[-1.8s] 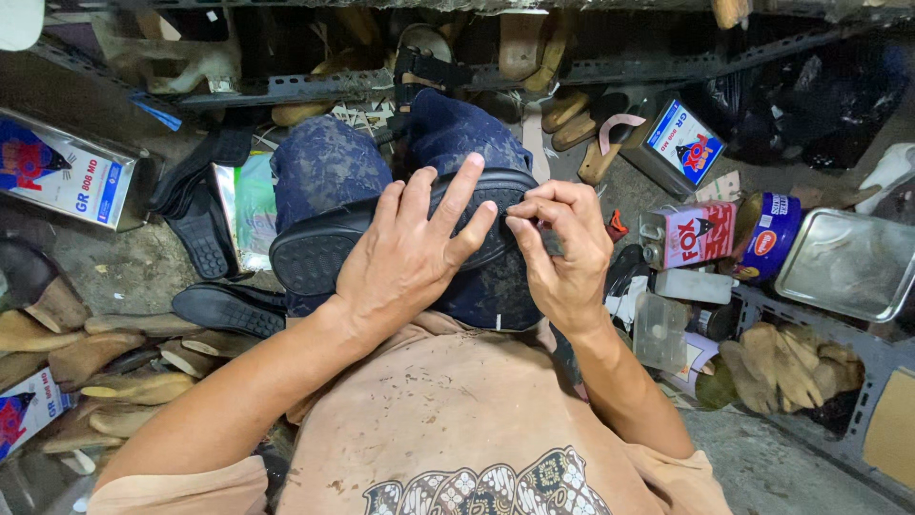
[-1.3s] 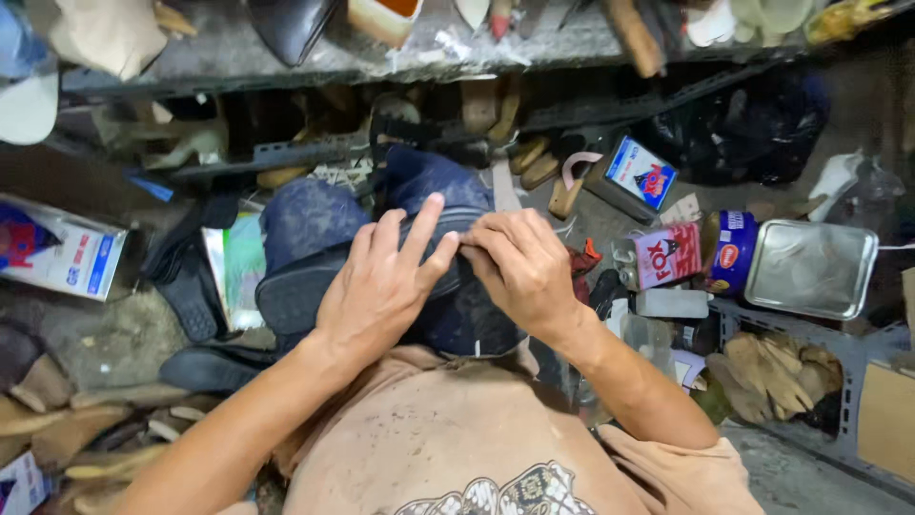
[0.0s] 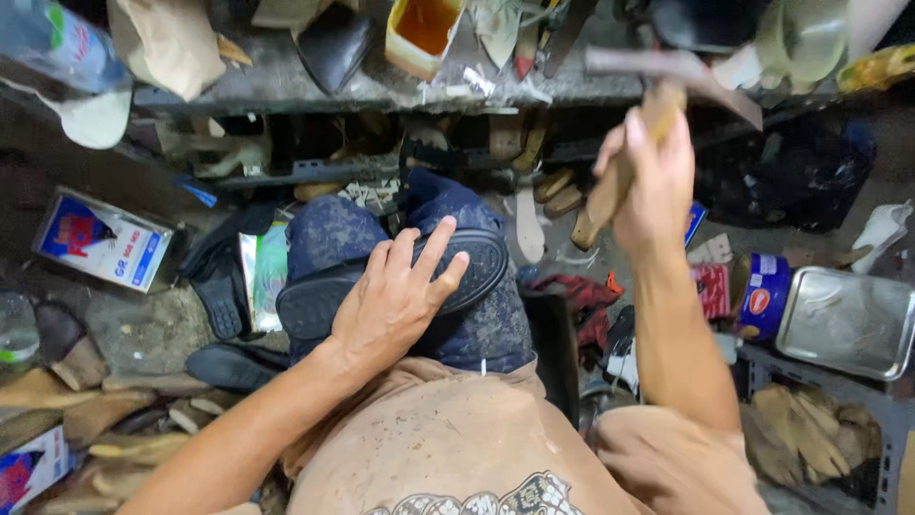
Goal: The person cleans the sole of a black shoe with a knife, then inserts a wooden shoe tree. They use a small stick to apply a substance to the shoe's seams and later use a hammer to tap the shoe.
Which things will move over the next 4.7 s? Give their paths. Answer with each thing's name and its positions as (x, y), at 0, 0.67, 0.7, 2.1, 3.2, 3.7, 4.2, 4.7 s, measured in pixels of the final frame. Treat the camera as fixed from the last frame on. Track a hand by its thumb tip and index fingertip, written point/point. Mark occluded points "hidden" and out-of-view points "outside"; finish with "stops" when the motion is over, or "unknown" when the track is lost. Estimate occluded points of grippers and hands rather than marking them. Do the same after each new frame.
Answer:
black shoe on a wooden last: (392, 286) (410, 282) (410, 282) (407, 281) (458, 249) (358, 255) (435, 276) (438, 268)
hammer with wooden handle: (650, 126) (572, 295) (578, 297) (579, 305) (615, 80) (599, 111) stops
left hand: (425, 278)/(465, 264) (453, 282)/(479, 265) (453, 283)/(479, 265) (447, 282)/(473, 264) (461, 255)/(477, 236) (285, 226)/(301, 215) (393, 319)/(462, 332) (452, 312)/(400, 210)
right hand: (631, 121)/(636, 99) (572, 318)/(558, 327) (566, 314)/(551, 323) (552, 321)/(554, 332) (592, 118)/(606, 72) (549, 201)/(554, 164) (415, 338)/(439, 273) (491, 316)/(474, 188)

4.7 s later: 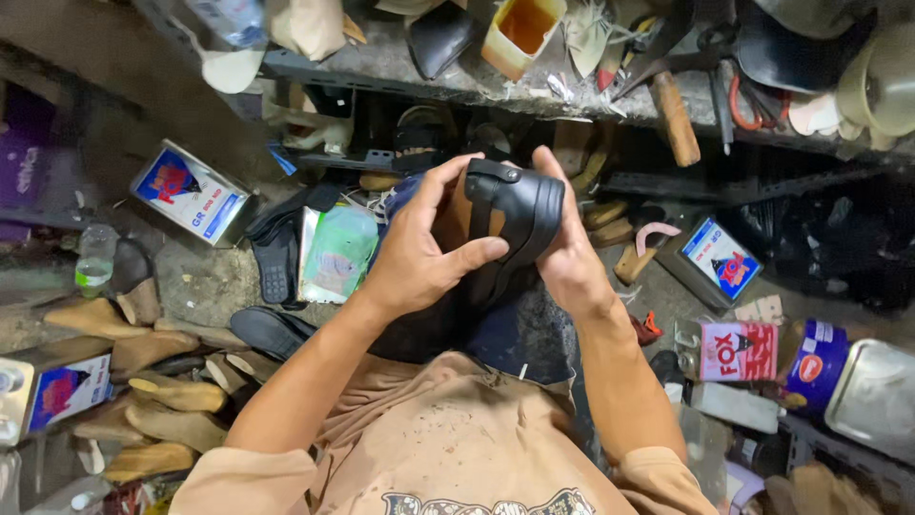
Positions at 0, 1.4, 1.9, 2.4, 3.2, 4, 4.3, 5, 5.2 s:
black shoe on a wooden last: (503, 222) (480, 335) (485, 348) (496, 355) (516, 359) (484, 362) (456, 349) (416, 338) (413, 339)
thin yellow stick: hidden hidden hidden outside (603, 486) (605, 454) (563, 433) (469, 391) (476, 372)
left hand: (511, 260)/(480, 161) (480, 400)/(468, 276) (503, 422)/(492, 305) (496, 420)/(482, 315) (522, 443)/(552, 326) (495, 427)/(492, 328) (448, 409)/(437, 325) (379, 417)/(353, 355) (364, 415)/(342, 356)
right hand: (546, 269)/(545, 162) (501, 375)/(518, 325) (513, 392)/(534, 349) outside (583, 501)/(568, 462) (601, 466)/(577, 443) (567, 440)/(535, 433) (473, 394)/(444, 394) (479, 375)/(456, 373)

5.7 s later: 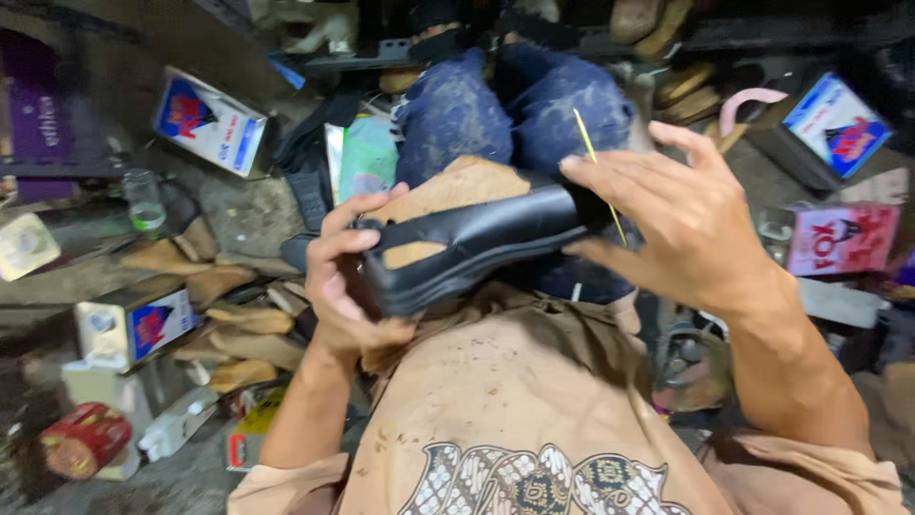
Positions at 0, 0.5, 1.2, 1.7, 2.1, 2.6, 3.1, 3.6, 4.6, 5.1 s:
black shoe on a wooden last: (479, 236) (497, 209) (509, 210) (509, 208) (512, 209) (514, 215) (501, 214) (515, 208) (517, 221) (597, 252)
thin yellow stick: (599, 175) (590, 177) (514, 281) (557, 285) (602, 283) (614, 279) (622, 180) (633, 259) (623, 176) (717, 277)
left hand: (418, 327)/(370, 245) (438, 273)/(519, 256) (478, 294)/(508, 254) (471, 289)/(522, 254) (454, 284)/(523, 255) (454, 274)/(522, 256) (462, 272)/(538, 259) (473, 271)/(539, 251) (454, 283)/(507, 278) (541, 283)/(542, 224)
right hand: (565, 237)/(571, 174) (560, 227)/(561, 181) (511, 293)/(493, 279) (551, 295)/(541, 276) (599, 292)/(584, 274) (603, 290)/(589, 270) (574, 230)/(598, 174) (639, 274)/(607, 261) (611, 233)/(617, 186) (648, 332)/(693, 282)

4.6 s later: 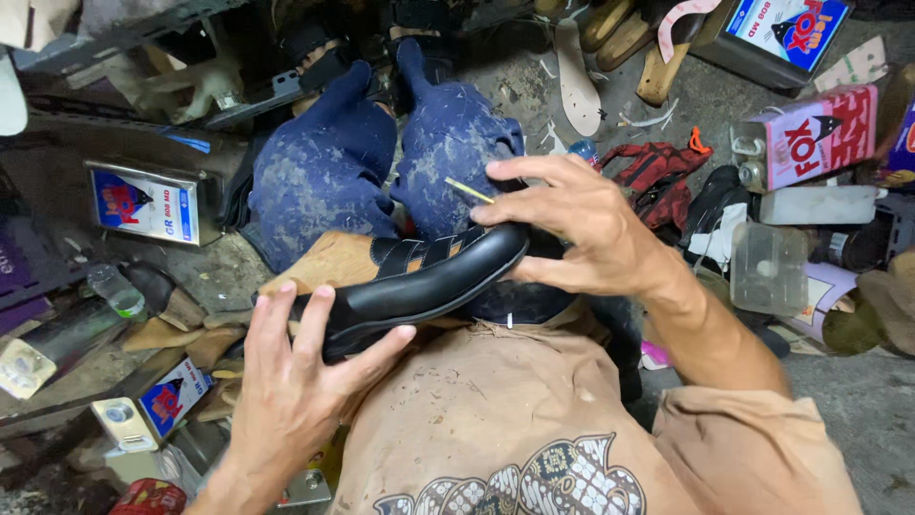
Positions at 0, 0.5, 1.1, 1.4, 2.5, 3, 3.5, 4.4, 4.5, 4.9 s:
black shoe on a wooden last: (397, 279) (440, 335) (412, 402) (426, 396) (441, 382) (426, 413) (403, 430) (325, 395) (312, 395) (311, 364)
thin yellow stick: (493, 203) (539, 364) (516, 398) (539, 388) outside outside outside (394, 387) (370, 391) (342, 387)
left hand: (357, 354)/(405, 338) (431, 344)/(379, 317) (446, 505)/(416, 436) outside/(453, 444) (564, 487)/(530, 411) (523, 496)/(472, 445) outside/(397, 455) outside/(238, 460) outside/(214, 490) (303, 471)/(231, 458)
right hand: (499, 265)/(487, 218) (501, 418)/(505, 385) (489, 462)/(483, 407) (521, 466)/(515, 369) outside outside outside (379, 440)/(351, 406) (357, 453)/(328, 409) (326, 449)/(297, 400)

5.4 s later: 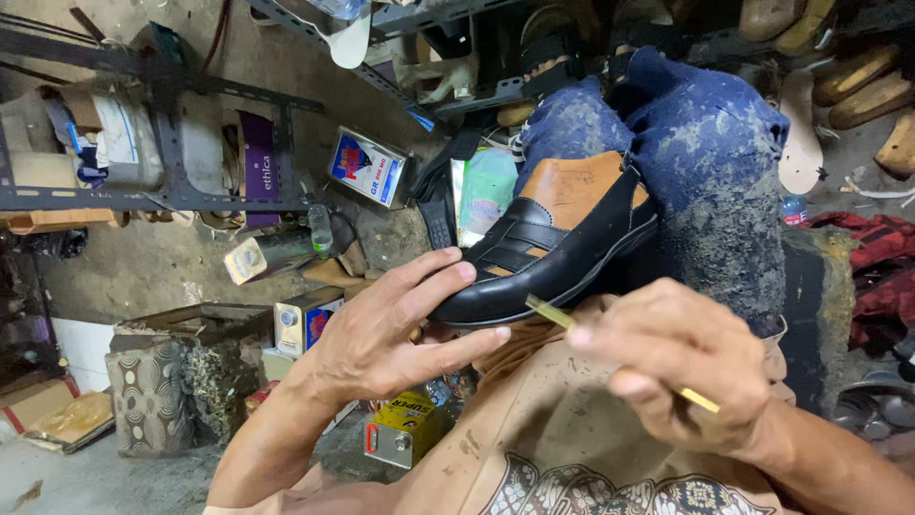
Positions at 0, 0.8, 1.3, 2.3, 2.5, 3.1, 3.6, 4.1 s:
thin yellow stick: (622, 353) (565, 367) (671, 235) (596, 243) (587, 316) (604, 297) (611, 226) (600, 303)
left hand: (471, 326)/(502, 336) (480, 343)/(477, 325) (459, 326)/(471, 324) (460, 302)/(535, 291) (462, 304)/(533, 290) (459, 307)/(534, 292) (455, 309)/(532, 294) (452, 308)/(533, 297)
right hand: (622, 392)/(585, 342) (554, 387)/(524, 358) (618, 284)/(639, 222) (566, 283)/(569, 224) (581, 335)/(553, 308) (594, 306)/(575, 291) (589, 265)/(589, 223) (588, 314)/(572, 303)

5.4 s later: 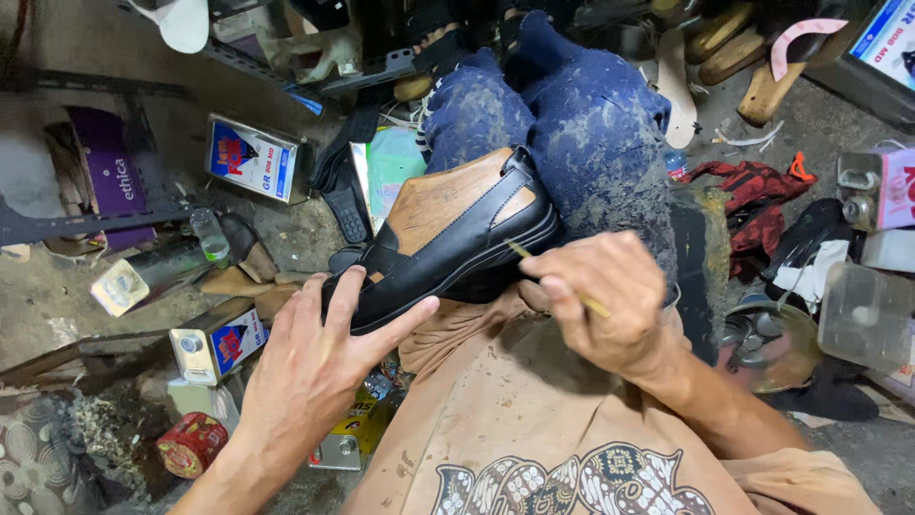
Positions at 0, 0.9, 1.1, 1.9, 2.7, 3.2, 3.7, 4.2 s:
black shoe on a wooden last: (446, 240) (448, 238) (449, 237) (503, 264) (365, 309) (331, 306) (351, 267) (336, 324)
thin yellow stick: (558, 278) (601, 246) (613, 229) (648, 301) (464, 197) (471, 246) (396, 291) (381, 350)
left hand: (335, 340)/(431, 307) (343, 326)/(417, 308) (339, 327)/(415, 308) (445, 278)/(420, 221) (356, 450)/(240, 337) (210, 389)/(174, 307) (295, 259)/(344, 239) (298, 290)/(354, 263)
right hand: (553, 285)/(530, 279) (607, 248)/(573, 252) (621, 227)/(585, 233) (534, 385)/(586, 267) (456, 260)/(433, 207) (460, 347)/(440, 276) (397, 348)/(356, 299) (384, 400)/(352, 374)

